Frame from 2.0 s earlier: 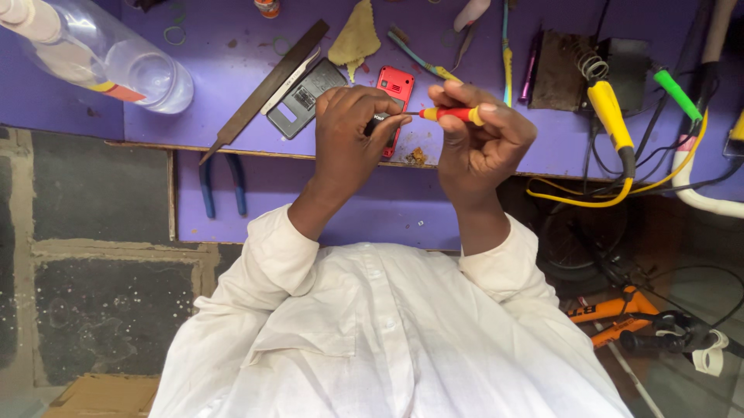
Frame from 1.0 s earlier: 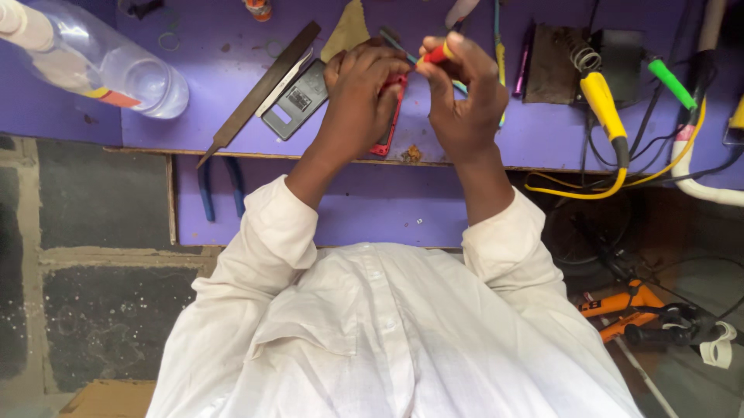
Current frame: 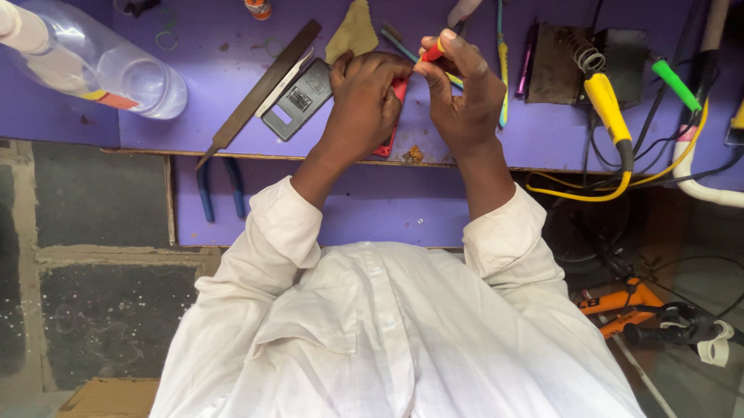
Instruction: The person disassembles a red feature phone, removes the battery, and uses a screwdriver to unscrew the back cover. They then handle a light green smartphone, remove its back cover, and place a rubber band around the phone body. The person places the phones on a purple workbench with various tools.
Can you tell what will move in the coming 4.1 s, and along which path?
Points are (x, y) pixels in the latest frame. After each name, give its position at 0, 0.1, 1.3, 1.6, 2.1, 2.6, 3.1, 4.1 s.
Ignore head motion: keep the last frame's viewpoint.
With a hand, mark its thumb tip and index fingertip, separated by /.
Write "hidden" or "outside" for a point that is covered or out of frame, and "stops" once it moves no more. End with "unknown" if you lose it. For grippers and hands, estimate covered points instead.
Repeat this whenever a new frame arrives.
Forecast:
red feature phone: (392, 118) (392, 118) (388, 134) (392, 108) (385, 110) (377, 105) (379, 106) (377, 96)
red and yellow screwdriver: (432, 52) (430, 53) (430, 59) (451, 58) (462, 52) (405, 31) (394, 29) (377, 28)
left hand: (394, 92)/(406, 73) (394, 91)/(407, 71) (404, 90)/(402, 69) (410, 90)/(399, 65) (414, 99)/(392, 48) (402, 132)/(357, 78) (399, 138)/(377, 100) (398, 117)/(388, 79)
right hand: (417, 67)/(445, 36) (418, 67)/(444, 38) (417, 67)/(444, 48) (439, 67)/(474, 45) (453, 62)/(492, 39) (395, 41)/(421, 11) (380, 39)/(404, 11) (360, 48)/(386, 10)

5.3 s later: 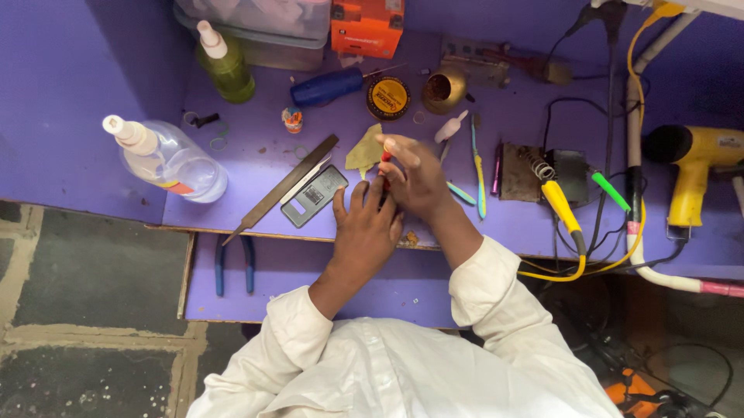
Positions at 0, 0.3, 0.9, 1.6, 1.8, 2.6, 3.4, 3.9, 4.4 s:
red and yellow screwdriver: (386, 156) (384, 155) (383, 161) (431, 170) (434, 169) (417, 170) (411, 164) (412, 166) (414, 172)
right hand: (379, 168)/(391, 146) (377, 165)/(387, 144) (378, 170)/(392, 146) (420, 176)/(451, 158) (422, 175)/(451, 159) (415, 176)/(429, 158) (408, 174)/(423, 158) (404, 176)/(427, 160) (401, 178)/(427, 167)

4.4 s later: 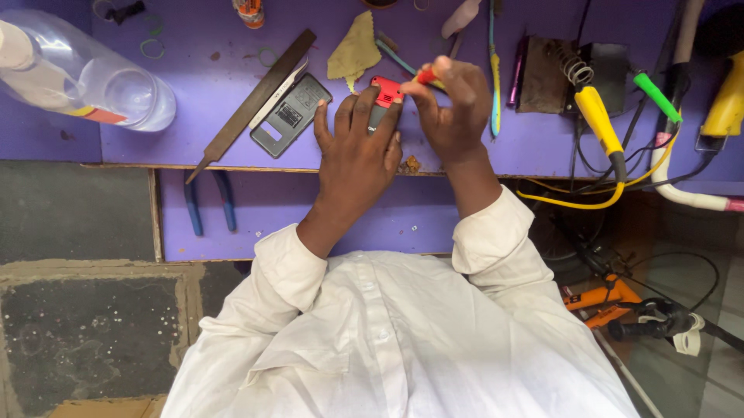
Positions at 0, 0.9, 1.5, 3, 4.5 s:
red feature phone: (381, 111) (382, 118) (366, 122) (358, 132) (358, 132)
red and yellow screwdriver: (425, 75) (477, 106) (425, 89) (493, 96) (493, 96)
yellow-green and blue toothbrush: (408, 67) (408, 67) (403, 76) (478, 71) (478, 71)
silver tweezers: (278, 96) (278, 96) (278, 96) (290, 87) (277, 109)
left hand: (395, 138)/(395, 101) (393, 144)/(382, 98) (384, 140)/(362, 98) (284, 101)/(277, 98) (267, 144)/(252, 148)
right hand: (405, 85)/(442, 67) (472, 118)/(489, 125) (410, 97)/(424, 70) (430, 130)/(457, 92) (298, 87)/(300, 83)

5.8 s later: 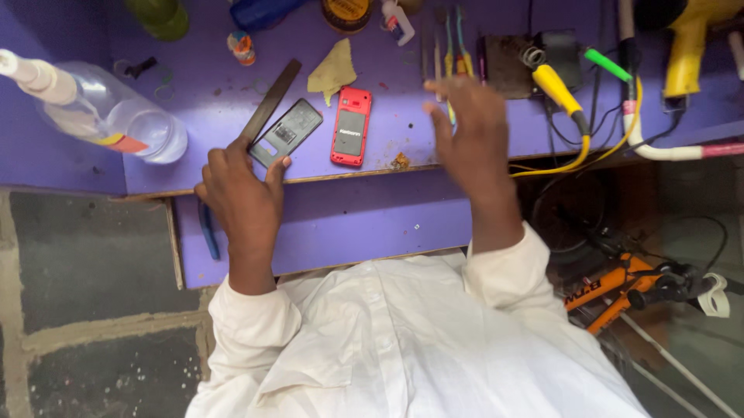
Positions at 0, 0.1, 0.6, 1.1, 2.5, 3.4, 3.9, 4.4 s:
red feature phone: (351, 127) (351, 127) (351, 127) (351, 127) (355, 104) (374, 148) (377, 172) (388, 223)
black feature phone back cover: (287, 132) (286, 133) (291, 131) (291, 126) (400, 127) (376, 155) (379, 179) (397, 231)
left hand: (287, 162)/(247, 139) (288, 160)/(249, 137) (290, 161)/(261, 133) (287, 156)/(268, 136) (366, 115)/(351, 113) (371, 159)/(375, 141) (398, 192)/(380, 167) (410, 244)/(413, 235)
right hand: (430, 106)/(432, 90) (408, 131)/(417, 107) (376, 28)/outside unknown

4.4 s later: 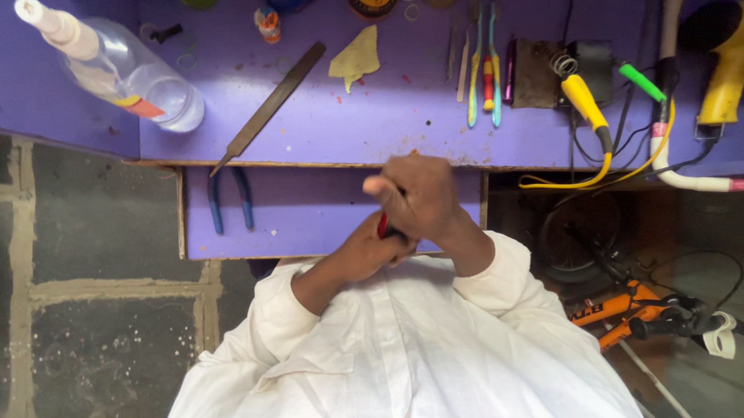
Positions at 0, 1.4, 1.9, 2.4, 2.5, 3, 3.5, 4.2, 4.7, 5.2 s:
red feature phone: (387, 221) (398, 66) (384, 65) stops
light green smartphone: hidden hidden hidden outside (563, 133) (373, 205) (355, 184) (301, 181) (306, 183) (290, 181)
smartphone back cover, green with grey inside: hidden hidden hidden hidden (562, 130) (401, 195) (445, 177) (371, 165) (350, 166) (337, 169)
white battery with yellow edges: hidden hidden hidden hidden (592, 164) (405, 198) (448, 173) (367, 160) (347, 163) (339, 166)
left hand: (407, 244)/(410, 235) (400, 109)/(391, 58) (360, 174)/(346, 145) (418, 223)/(431, 197) (419, 232)/(446, 195) (366, 205)/(385, 196) (342, 189)/(356, 179) (306, 190)/(303, 174) (328, 191)/(313, 173) (313, 188)/(296, 170)

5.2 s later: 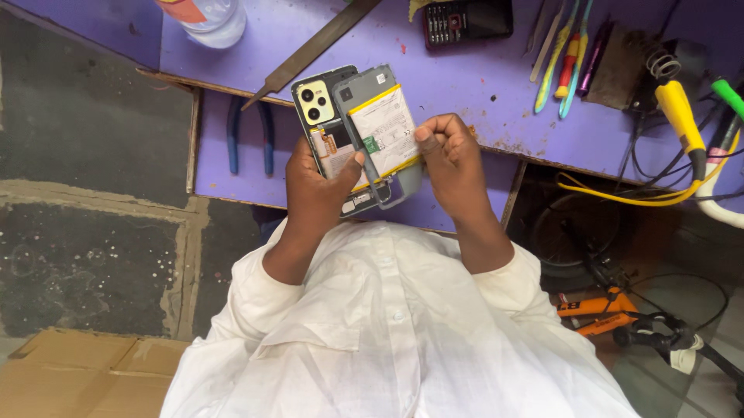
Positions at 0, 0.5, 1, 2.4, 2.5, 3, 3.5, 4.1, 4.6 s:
light green smartphone: (337, 143) (337, 132) (313, 59) (314, 147) (312, 143) (316, 132) (377, 152) (380, 158) (385, 162)
smartphone back cover, green with grey inside: (380, 136) (386, 128) (395, 76) (395, 76) (395, 76) (446, 199) (380, 154) (380, 157) (385, 162)
white battery with yellow edges: (386, 134) (394, 124) (509, 92) (470, 39) stops
left hand: (361, 156)/(345, 132) (359, 151)/(342, 127) (324, 61)/(305, 58) (284, 147)/(325, 118) (276, 143)/(323, 112) (266, 135)/(335, 106) (378, 173)/(386, 136) (379, 159)/(386, 130) (380, 168)/(386, 135)
right hand: (419, 128)/(419, 133) (377, 147)/(422, 78) (500, 114)/(538, 67) outside (415, 130)/(434, 71) (467, 164)/(491, 137) (376, 107)/(381, 83) (384, 94)/(391, 87) (398, 97)/(388, 94)

